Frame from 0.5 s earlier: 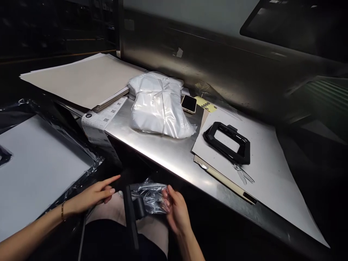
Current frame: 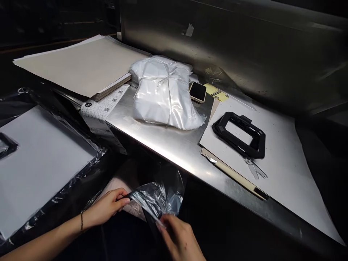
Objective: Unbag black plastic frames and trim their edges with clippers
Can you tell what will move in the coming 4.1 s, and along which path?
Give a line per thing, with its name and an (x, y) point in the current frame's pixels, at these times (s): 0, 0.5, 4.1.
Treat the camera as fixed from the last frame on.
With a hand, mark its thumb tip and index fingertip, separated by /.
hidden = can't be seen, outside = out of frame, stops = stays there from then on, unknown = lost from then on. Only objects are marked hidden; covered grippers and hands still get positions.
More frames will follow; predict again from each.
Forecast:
black plastic frame: (142, 216) (141, 198) (20, 114)
clear plastic bag: (160, 196) (154, 194) (28, 134)
black plastic frame: (239, 133) (239, 133) (159, 173)
left hand: (131, 197)/(127, 204) (122, 195)/(118, 206) (133, 143)/(137, 148)
right hand: (160, 228)/(157, 225) (146, 229)/(140, 220) (191, 209)/(183, 196)

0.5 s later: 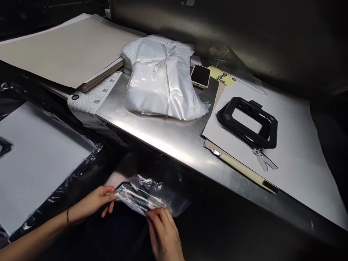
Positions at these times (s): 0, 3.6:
black plastic frame: (133, 203) outside
clear plastic bag: (150, 196) outside
black plastic frame: (247, 122) (156, 170)
left hand: (121, 192)/(117, 202) (123, 140)/(129, 144)
right hand: (146, 224)/(139, 215) (192, 208)/(182, 196)

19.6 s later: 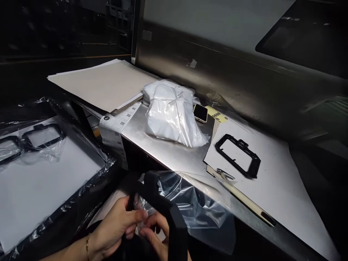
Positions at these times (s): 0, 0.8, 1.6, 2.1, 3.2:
black plastic frame: (158, 221) (120, 235) (116, 241) (122, 227) (142, 222)
clear plastic bag: (188, 207) (148, 198) (146, 222) (137, 216) (144, 215)
left hand: (149, 206)/(142, 210) (115, 198)/(122, 186) (118, 204)/(113, 217) (118, 195)/(113, 211) (121, 215)/(118, 220)
right hand: (143, 231)/(148, 235) (168, 187)/(169, 199) unknown

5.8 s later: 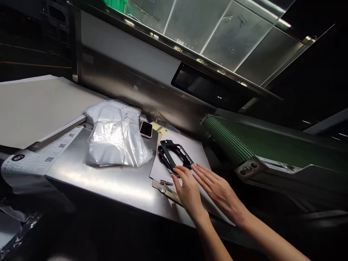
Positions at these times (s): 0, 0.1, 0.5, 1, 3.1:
black plastic frame: (176, 156) (176, 155) (161, 168) (99, 235) hidden

